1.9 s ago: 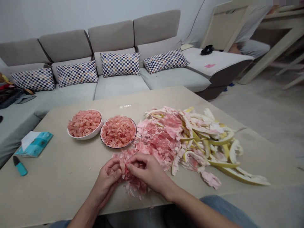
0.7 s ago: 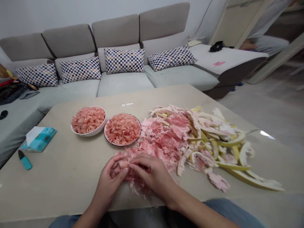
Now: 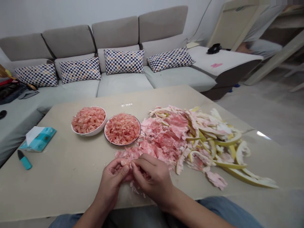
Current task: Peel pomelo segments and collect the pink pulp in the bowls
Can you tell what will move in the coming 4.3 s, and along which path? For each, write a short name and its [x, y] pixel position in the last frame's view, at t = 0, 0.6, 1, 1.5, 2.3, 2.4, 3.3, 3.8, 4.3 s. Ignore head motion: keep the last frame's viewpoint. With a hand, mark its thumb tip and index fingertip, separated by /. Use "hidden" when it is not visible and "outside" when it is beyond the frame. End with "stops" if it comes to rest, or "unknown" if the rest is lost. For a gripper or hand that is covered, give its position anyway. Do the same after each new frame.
pink pomelo segment: [127, 163] [126, 163] [128, 165] [119, 158] [120, 157] [121, 157] [119, 154] stops
left hand: [130, 165]/[129, 165] [130, 166]/[130, 168] [132, 169]/[132, 171] [122, 158]/[125, 158] [124, 160]/[123, 156] [124, 161]/[123, 157] [121, 156]/[120, 153] [119, 153]/[120, 152] [122, 156]/[122, 154]
right hand: [135, 164]/[131, 169] [132, 166]/[128, 156] [133, 162]/[131, 166] [133, 141]/[128, 141] [119, 161]/[123, 158] [120, 160]/[123, 159] [119, 155]/[119, 153] [125, 146]/[123, 144] [119, 153]/[121, 153]

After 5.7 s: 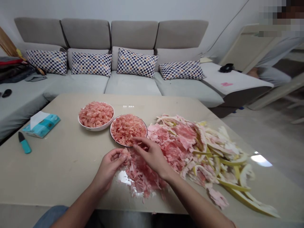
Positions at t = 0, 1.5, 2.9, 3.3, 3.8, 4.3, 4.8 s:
right hand: [134, 146]/[131, 140] [127, 154]/[127, 155] [134, 146]/[134, 150] [135, 143]/[129, 139] [136, 152]/[134, 154] [140, 140]/[132, 135] [130, 157]/[127, 150]

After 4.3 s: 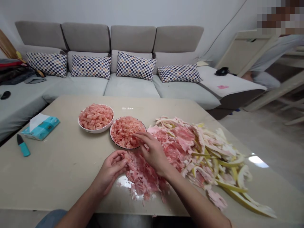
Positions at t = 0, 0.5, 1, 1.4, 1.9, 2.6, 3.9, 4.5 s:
pink pomelo segment: [125, 157] [127, 158] [130, 161] [128, 160] [129, 159] [129, 159] [125, 157] [124, 158]
left hand: [127, 160]/[128, 155] [130, 161]/[130, 156] [132, 165]/[132, 157] [131, 162]/[129, 156] [131, 164]/[129, 158] [131, 163]/[129, 157] [129, 161]/[127, 156] [129, 161]/[128, 157]
right hand: [140, 142]/[132, 137] [130, 160]/[128, 152] [136, 153]/[135, 157] [140, 165]/[143, 167] [131, 159]/[131, 161] [131, 158]/[131, 161] [139, 143]/[138, 144] [140, 140]/[137, 140]

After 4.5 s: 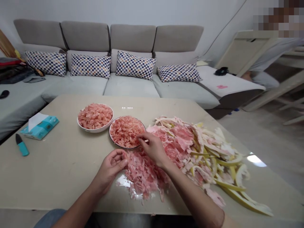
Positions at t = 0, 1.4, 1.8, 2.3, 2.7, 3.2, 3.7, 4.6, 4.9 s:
pink pomelo segment: [123, 157] [130, 157] [130, 159] [127, 161] [126, 160] [129, 163] [128, 163] [129, 164] [125, 159]
left hand: [129, 160]/[127, 156] [131, 161]/[128, 157] [131, 162]/[129, 160] [130, 166]/[128, 163] [130, 163]/[126, 159] [130, 164]/[127, 162] [130, 166]/[128, 163] [131, 167]/[129, 166] [129, 162]/[126, 158]
right hand: [139, 139]/[136, 139] [132, 154]/[132, 160] [132, 155]/[134, 163] [140, 144]/[140, 150] [139, 137]/[134, 133] [134, 157]/[131, 157] [132, 162]/[130, 161] [135, 150]/[136, 156] [136, 138]/[133, 137]

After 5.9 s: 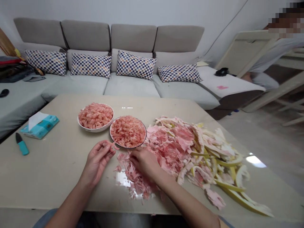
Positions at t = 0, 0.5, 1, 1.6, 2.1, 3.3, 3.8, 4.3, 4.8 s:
pink pomelo segment: [113, 148] [108, 144] [113, 147] [121, 151] [126, 154] [126, 158] [125, 156] [128, 159] [126, 159]
left hand: [111, 146]/[109, 144] [106, 144]/[104, 141] [111, 146]/[110, 143] [120, 152]/[121, 148] [125, 161]/[126, 153] [130, 161]/[124, 159] stops
right hand: [133, 157]/[132, 160] [137, 158]/[134, 160] [142, 139]/[137, 135] [128, 158]/[124, 155] [127, 157]/[126, 157] [130, 159]/[129, 162] [129, 158]/[128, 161] [131, 160]/[130, 163] [130, 158]/[126, 158]

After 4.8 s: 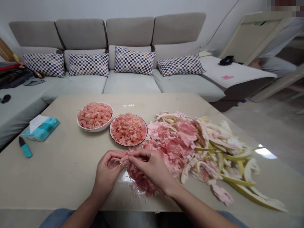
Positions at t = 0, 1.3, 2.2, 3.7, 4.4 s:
pink pomelo segment: [125, 158] [129, 155] [126, 157] [131, 154] [135, 155]
left hand: [127, 160]/[124, 159] [128, 159]/[127, 154] [121, 154]/[122, 152] [128, 151]/[128, 150] [133, 153]/[134, 154]
right hand: [129, 157]/[126, 157] [132, 158]/[129, 159] [132, 157]/[133, 158] [141, 158]/[144, 166] [138, 153]/[134, 152]

